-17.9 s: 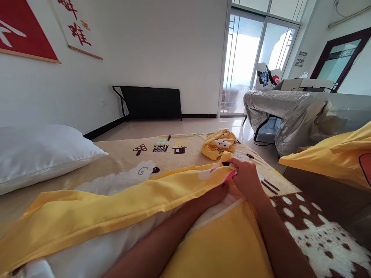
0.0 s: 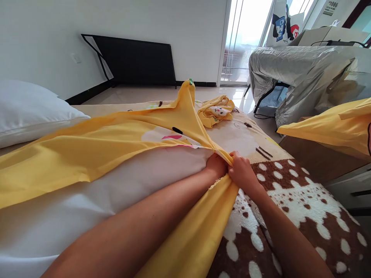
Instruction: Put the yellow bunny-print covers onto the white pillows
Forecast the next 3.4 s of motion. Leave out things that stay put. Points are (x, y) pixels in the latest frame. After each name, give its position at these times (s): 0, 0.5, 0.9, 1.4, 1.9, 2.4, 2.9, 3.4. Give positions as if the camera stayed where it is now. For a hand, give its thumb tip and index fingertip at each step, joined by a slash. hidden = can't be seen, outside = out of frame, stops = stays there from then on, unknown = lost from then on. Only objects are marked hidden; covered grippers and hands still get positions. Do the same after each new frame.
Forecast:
right hand: (233, 167)/(228, 160) (233, 165)/(230, 162) (228, 161)/(228, 160) (236, 164)/(231, 160) (230, 162)/(227, 157) (226, 157)/(225, 159) (233, 162)/(228, 159) (225, 157)/(222, 158)

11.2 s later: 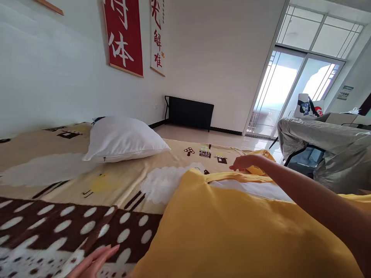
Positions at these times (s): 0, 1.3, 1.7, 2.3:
yellow bunny-print pillow cover: (241, 228) (223, 216) (250, 223) (267, 227)
white pillow: (252, 189) (230, 195) (253, 189) (257, 185)
right hand: (227, 172)/(234, 173) (193, 169)/(191, 170) (230, 164)/(229, 159) (320, 196)/(308, 188)

